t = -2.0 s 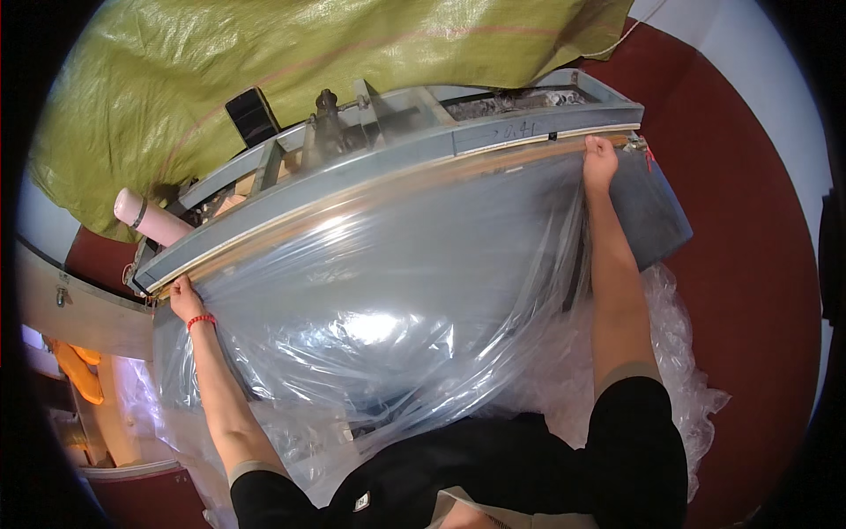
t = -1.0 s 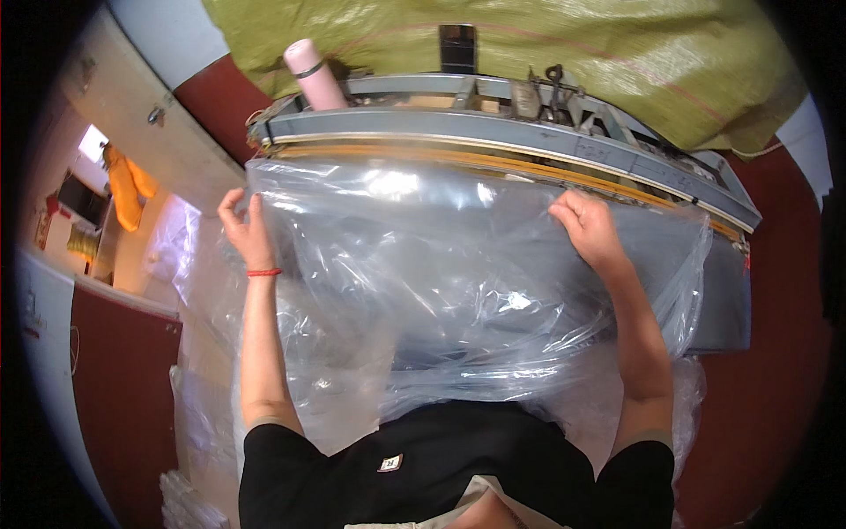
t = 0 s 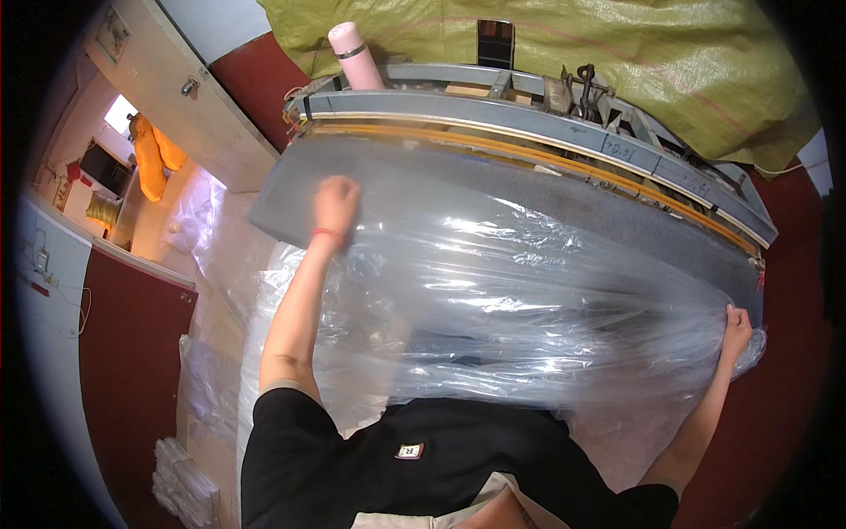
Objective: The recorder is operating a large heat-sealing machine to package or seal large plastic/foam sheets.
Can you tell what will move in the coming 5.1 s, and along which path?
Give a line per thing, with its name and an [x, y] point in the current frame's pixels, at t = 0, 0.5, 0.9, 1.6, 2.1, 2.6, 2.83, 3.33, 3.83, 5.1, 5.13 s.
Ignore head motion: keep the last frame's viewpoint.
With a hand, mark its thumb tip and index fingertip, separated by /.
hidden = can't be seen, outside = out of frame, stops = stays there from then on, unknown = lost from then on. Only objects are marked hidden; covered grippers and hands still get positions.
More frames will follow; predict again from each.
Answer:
large clear plastic sheet: [496, 298] [495, 296] [500, 299] [528, 281] [540, 274] [560, 283] [574, 311] [569, 316] [517, 292] [551, 314] [549, 327]
left hand: [357, 185]/[346, 177] [351, 189]/[343, 170] [381, 207]/[379, 186] [360, 142]/[359, 146] [346, 128]/[349, 135] [346, 140]/[346, 141] [293, 226]/[287, 217] [334, 237]/[339, 249] [573, 211]/[590, 125] [390, 341]/[401, 344] [377, 344]/[386, 348]
right hand: [734, 306]/[735, 318] [732, 307]/[734, 318] [735, 309]/[736, 318] [740, 275]/[737, 278] [729, 235]/[730, 243] [757, 270]/[768, 272] [758, 331]/[765, 345] [738, 221]/[733, 221] [645, 171]/[623, 177] [742, 302]/[740, 297] [751, 328]/[749, 323]

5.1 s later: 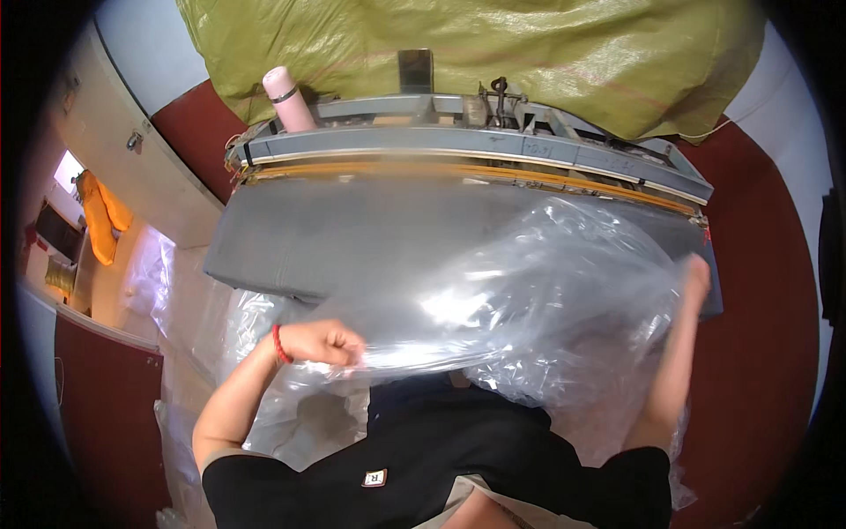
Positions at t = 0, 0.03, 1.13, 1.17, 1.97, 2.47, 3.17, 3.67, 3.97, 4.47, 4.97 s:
large clear plastic sheet: [502, 311] [504, 324] [460, 298] [465, 298] [526, 308] [539, 331] [467, 340] [459, 323] [431, 317] [443, 334] [395, 295]
left hand: [355, 362]/[366, 364] [344, 369]/[353, 372] [266, 208]/[260, 193] [264, 207]/[259, 192] [629, 402]/[646, 369] [534, 393]/[559, 404] [402, 367]/[412, 355] [269, 292]/[272, 283] [130, 257]/[130, 257] [313, 335]/[322, 328] [152, 190]/[144, 191]
right hand: [691, 260]/[688, 256] [708, 281]/[705, 277] [719, 281]/[722, 281] [717, 279]/[719, 279] [704, 264]/[705, 269] [704, 265]/[705, 270] [710, 266]/[713, 271] [711, 269]/[712, 276] [708, 263]/[710, 268] stops

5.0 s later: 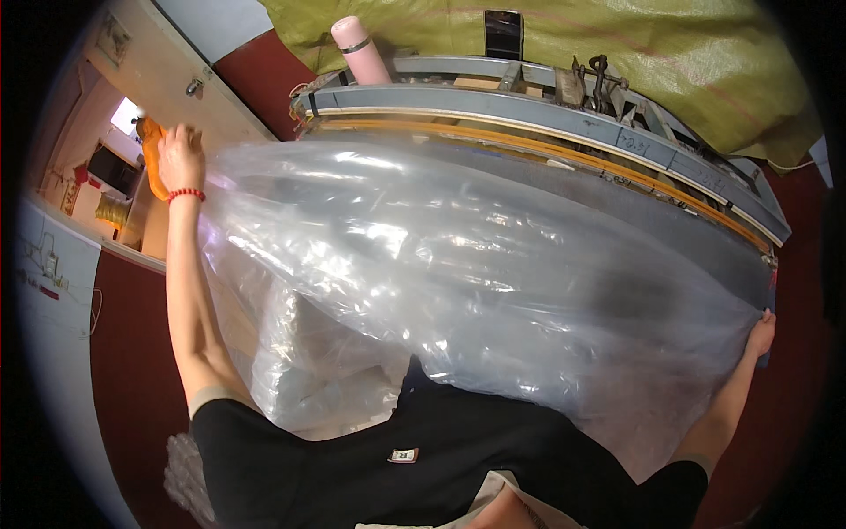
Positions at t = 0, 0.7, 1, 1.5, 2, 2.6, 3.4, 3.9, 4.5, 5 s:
large clear plastic sheet: [456, 278] [482, 298] [488, 305] [520, 312] [567, 267] [566, 263] [468, 290] [482, 317] [532, 308] [605, 305]
left hand: [204, 140]/[194, 142] [365, 198]/[357, 179] [375, 187]/[368, 185] [381, 182]/[375, 180] [340, 128]/[339, 136] [337, 128]/[342, 129] [346, 187]/[347, 184] [371, 309]/[374, 309] [277, 142]/[267, 134] [346, 138]/[337, 135]
right hand: [769, 310]/[769, 314] [770, 312]/[769, 318] [782, 331]/[778, 328] [789, 353]/[789, 348] [765, 252]/[761, 254] [772, 256]/[769, 257] [650, 175]/[658, 147] [664, 222]/[665, 221] [776, 352]/[773, 361] [773, 340]/[772, 344]

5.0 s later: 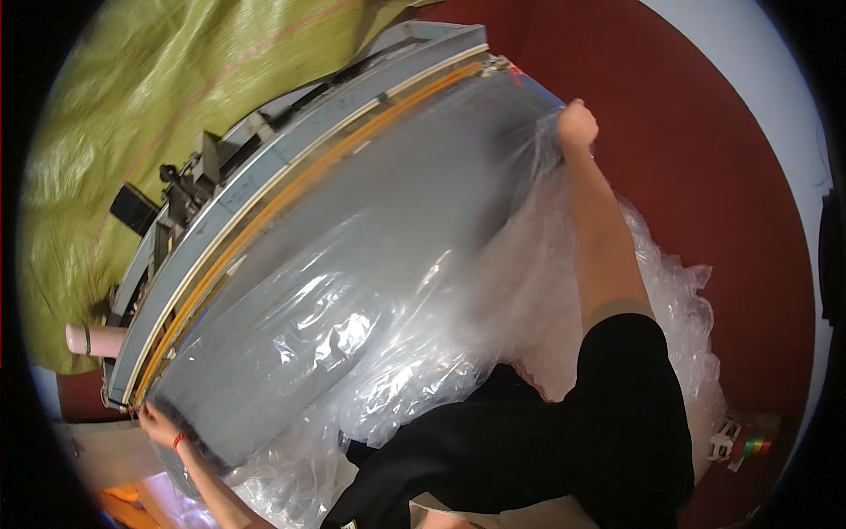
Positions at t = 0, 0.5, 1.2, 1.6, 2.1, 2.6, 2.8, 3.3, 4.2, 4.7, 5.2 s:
large clear plastic sheet: [377, 311] [378, 285] [340, 397] [271, 441] [334, 384] [339, 379] [339, 373] [335, 355] [343, 332] [331, 306] [325, 328]
left hand: [153, 395]/[148, 397] [531, 234]/[532, 222] [207, 512]/[195, 501] unknown
right hand: [577, 110]/[580, 112] [572, 110]/[575, 113] [567, 105]/[575, 105] [565, 103]/[572, 103] [571, 106]/[578, 106] [568, 103]/[576, 106] [572, 103]/[579, 107] [595, 101]/[594, 101] [570, 73]/[573, 78] [480, 67]/[487, 72] [488, 64]/[486, 70]

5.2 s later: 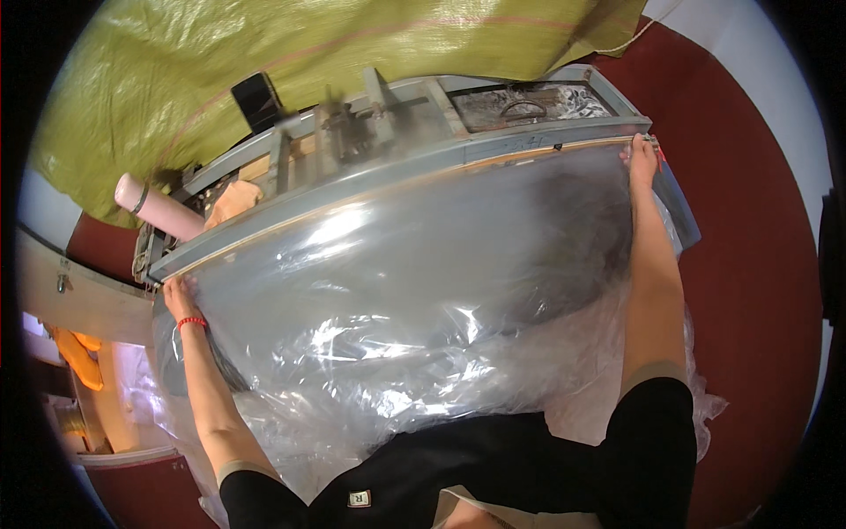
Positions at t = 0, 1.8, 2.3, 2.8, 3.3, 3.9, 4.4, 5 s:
large clear plastic sheet: [410, 311] [423, 413] [448, 345] [477, 314] [503, 327] [410, 370] [416, 370] [415, 352]
left hand: [173, 274]/[177, 275] [179, 418]/[173, 408] [171, 324]/[152, 326] [521, 348]/[535, 326] [568, 398]/[578, 399] [223, 445]/[233, 415] [319, 431]/[320, 438] [272, 284]/[264, 275]
right hand: [638, 137]/[633, 141] [716, 210]/[716, 216] [686, 211]/[691, 217] [688, 211]/[689, 214] [684, 209]/[686, 211] [687, 205]/[690, 208] [684, 204]/[690, 206] [717, 212]/[713, 210]

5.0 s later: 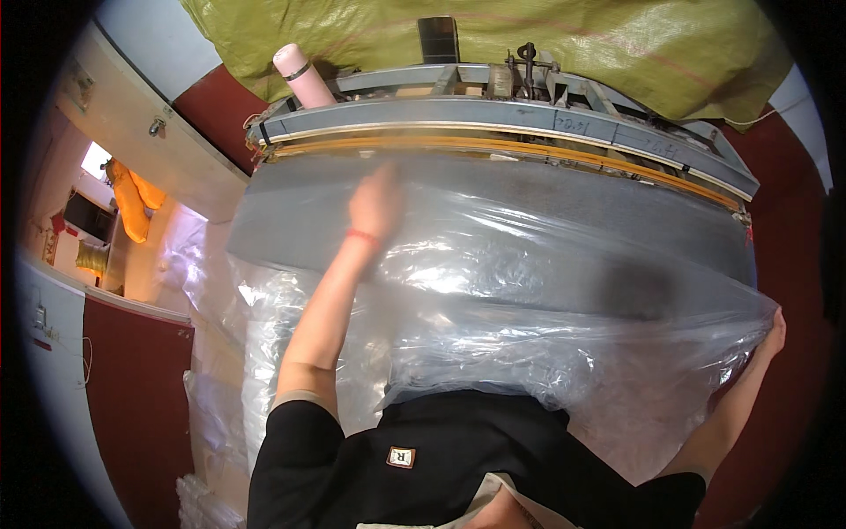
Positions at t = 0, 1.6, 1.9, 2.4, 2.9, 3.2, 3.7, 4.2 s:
large clear plastic sheet: [496, 304] [525, 284] [486, 311] [479, 332] [454, 306] [421, 290] [474, 291] [564, 308]
left hand: [401, 187]/[396, 176] [332, 164]/[334, 177] [425, 180]/[425, 189] [436, 208]/[418, 209] [343, 263]/[345, 258] [175, 228]/[171, 225] [273, 201]/[256, 191] [638, 305]/[649, 294]
right hand: [779, 309]/[777, 307] [759, 259]/[759, 259] [756, 220]/[761, 211] [470, 219]/[462, 211] [606, 182]/[601, 179] [732, 233]/[730, 230] [757, 282]/[758, 286] [755, 273]/[752, 281]

